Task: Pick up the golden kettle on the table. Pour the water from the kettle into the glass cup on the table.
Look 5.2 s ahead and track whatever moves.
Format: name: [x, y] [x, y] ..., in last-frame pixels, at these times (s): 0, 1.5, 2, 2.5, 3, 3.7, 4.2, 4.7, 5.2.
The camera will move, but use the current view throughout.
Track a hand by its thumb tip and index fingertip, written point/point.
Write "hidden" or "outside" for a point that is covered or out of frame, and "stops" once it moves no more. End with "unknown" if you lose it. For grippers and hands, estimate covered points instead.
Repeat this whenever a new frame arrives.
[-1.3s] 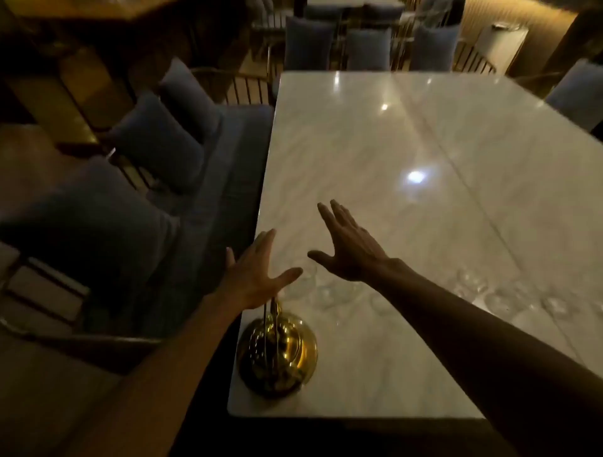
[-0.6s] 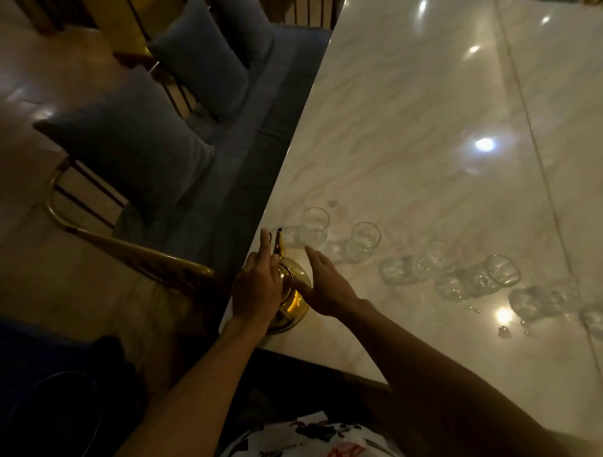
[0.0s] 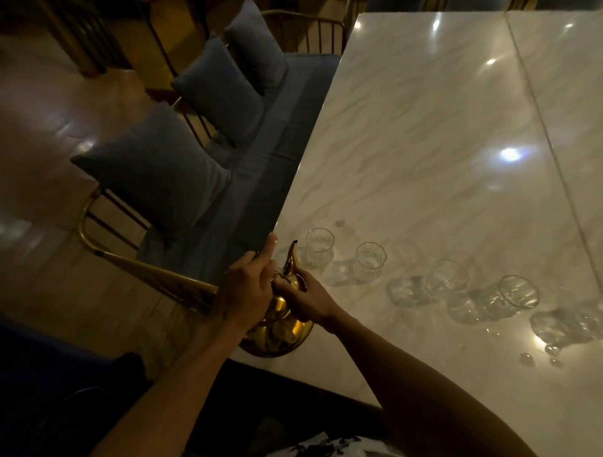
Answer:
golden kettle: [276, 322] [264, 311] [261, 313] [261, 313] [261, 313] [263, 313] [265, 313] [264, 315] [280, 311]
left hand: [272, 258]/[268, 228] [303, 224]/[308, 204] [301, 224]/[305, 207] [300, 225]/[304, 205] [301, 225]/[306, 206] [304, 226]/[309, 207] [308, 228]/[313, 207] [305, 228]/[308, 207] [301, 232]/[300, 204]
right hand: [270, 280]/[281, 274] [293, 256]/[287, 277] [292, 256]/[286, 277] [291, 257]/[284, 279] [291, 257]/[284, 280] [295, 255]/[293, 263] [297, 256]/[298, 262] [295, 257]/[297, 261] [299, 258]/[303, 256]

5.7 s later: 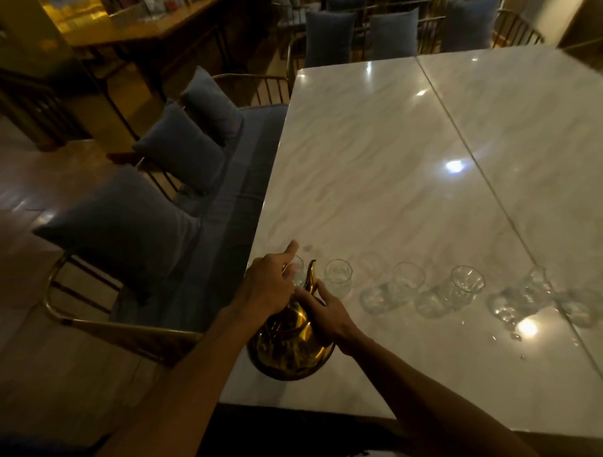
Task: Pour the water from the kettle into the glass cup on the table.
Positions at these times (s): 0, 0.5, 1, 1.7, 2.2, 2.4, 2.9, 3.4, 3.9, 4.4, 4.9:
golden kettle: [290, 339] [326, 340] [330, 338] [335, 337] [332, 343] [331, 345] [332, 347] [332, 346] [333, 347] [347, 342] [379, 334]
left hand: [295, 258]/[295, 233] [331, 256]/[328, 233] [331, 256]/[326, 238] [336, 257]/[331, 240] [336, 257]/[330, 241] [335, 259]/[329, 243] [333, 261]/[326, 245] [333, 259]/[327, 242] [335, 259]/[327, 241] [348, 262]/[342, 238] [391, 256]/[387, 234]
right hand: [293, 285]/[298, 278] [327, 286]/[324, 288] [328, 288]/[327, 298] [334, 289]/[336, 305] [330, 291]/[327, 305] [331, 291]/[326, 307] [331, 291]/[324, 315] [331, 289]/[324, 314] [332, 290]/[325, 312] [342, 290]/[339, 294] [381, 284]/[376, 289]

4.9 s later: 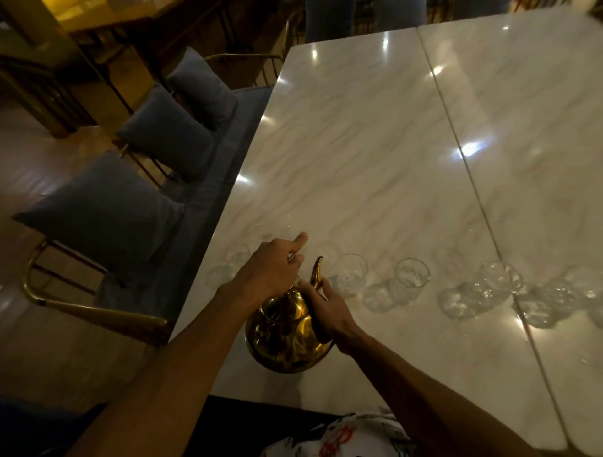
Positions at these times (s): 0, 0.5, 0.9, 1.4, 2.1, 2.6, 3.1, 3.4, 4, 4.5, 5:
golden kettle: [288, 331] [308, 327] [304, 325] [303, 329] [301, 334] [302, 333] [303, 332] [303, 333] [301, 337] [295, 337] [314, 351]
left hand: [303, 250]/[305, 227] [334, 247]/[338, 228] [333, 246]/[336, 229] [332, 249]/[335, 231] [330, 252]/[332, 233] [331, 251]/[333, 231] [332, 249]/[334, 230] [331, 250]/[334, 231] [326, 253]/[329, 233] [321, 255]/[328, 230] [335, 265]/[342, 233]
right hand: [300, 278]/[303, 282] [326, 277]/[325, 289] [324, 276]/[320, 290] [322, 279]/[320, 294] [320, 284]/[317, 301] [319, 282]/[316, 299] [320, 280]/[316, 298] [321, 281]/[316, 298] [318, 284]/[311, 304] [314, 283]/[315, 294] [331, 289]/[337, 286]

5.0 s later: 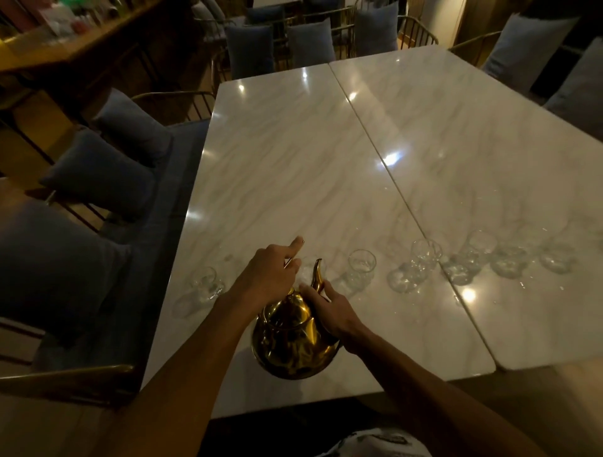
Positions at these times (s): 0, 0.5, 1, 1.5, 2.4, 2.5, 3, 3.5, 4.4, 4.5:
golden kettle: [295, 335] [347, 325] [369, 323] [371, 324] [377, 324] [376, 324] [376, 325] [376, 324] [382, 324] [384, 324]
left hand: [300, 257]/[301, 231] [345, 247]/[341, 226] [359, 244]/[350, 229] [362, 244]/[353, 231] [368, 242]/[357, 230] stops
right hand: [300, 280]/[305, 280] [344, 273]/[344, 278] [358, 274]/[358, 294] [361, 275]/[356, 295] [367, 274]/[360, 298] [366, 274]/[361, 299] [366, 275]/[361, 303] [366, 275]/[362, 303] [369, 274]/[362, 293] [369, 275]/[363, 293]

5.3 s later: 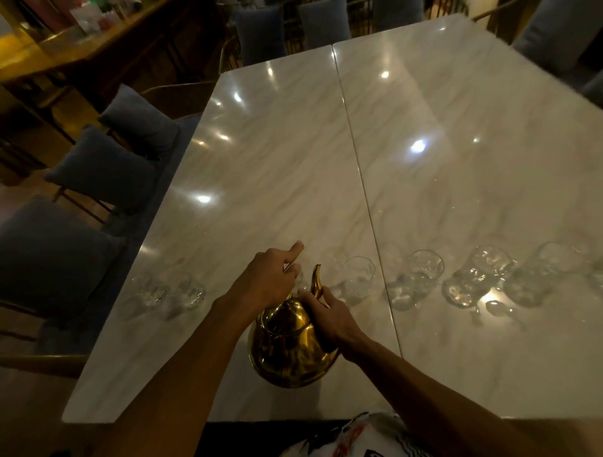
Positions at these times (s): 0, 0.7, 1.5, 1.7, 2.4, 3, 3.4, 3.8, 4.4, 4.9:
golden kettle: [292, 342] [313, 335] [309, 331] [310, 329] [313, 324] [314, 323] [315, 324] [318, 326] [326, 345] [384, 355]
left hand: [299, 261]/[301, 236] [341, 253]/[343, 236] [342, 252]/[344, 236] [342, 249]/[345, 235] [346, 246]/[346, 234] [347, 245]/[343, 235] [346, 244]/[345, 231] [345, 245]/[346, 226] [348, 255]/[352, 229] [408, 260]/[406, 232]
right hand: [299, 287]/[305, 290] [331, 284]/[330, 300] [330, 282]/[324, 307] [331, 279]/[324, 306] [334, 278]/[323, 303] [336, 277]/[328, 302] [335, 275]/[327, 301] [334, 273]/[333, 293] [343, 286]/[343, 294] [395, 293]/[389, 302]

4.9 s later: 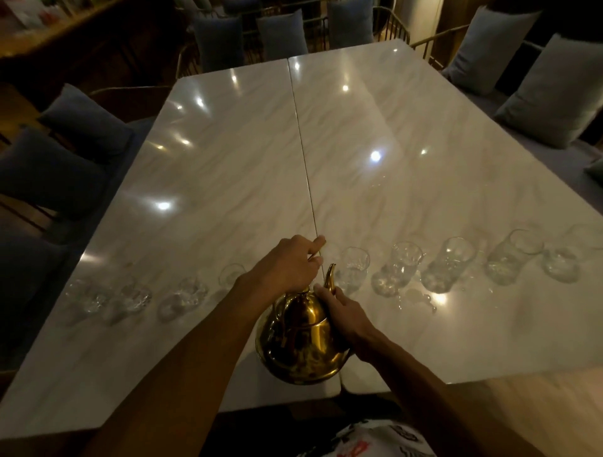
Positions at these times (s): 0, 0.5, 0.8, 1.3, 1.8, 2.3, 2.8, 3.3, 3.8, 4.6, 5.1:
golden kettle: [303, 337] [352, 325] [357, 321] [353, 323] [351, 322] [351, 319] [351, 319] [353, 320] [363, 318] [401, 316] [411, 310]
left hand: [322, 253]/[323, 230] [359, 237]/[351, 221] [359, 234]/[351, 222] [354, 239]/[344, 227] [353, 239]/[344, 227] [355, 237]/[344, 226] [355, 237]/[342, 231] [355, 237]/[343, 228] [355, 236]/[345, 223] [398, 237]/[392, 218] [420, 232]/[413, 217]
right hand: [316, 283]/[314, 292] [350, 273]/[344, 291] [351, 271]/[347, 298] [349, 272]/[342, 300] [348, 274]/[343, 299] [348, 270]/[344, 296] [350, 269]/[344, 297] [349, 271]/[349, 296] [356, 269]/[364, 286] [393, 264]/[388, 275] [414, 262]/[415, 283]

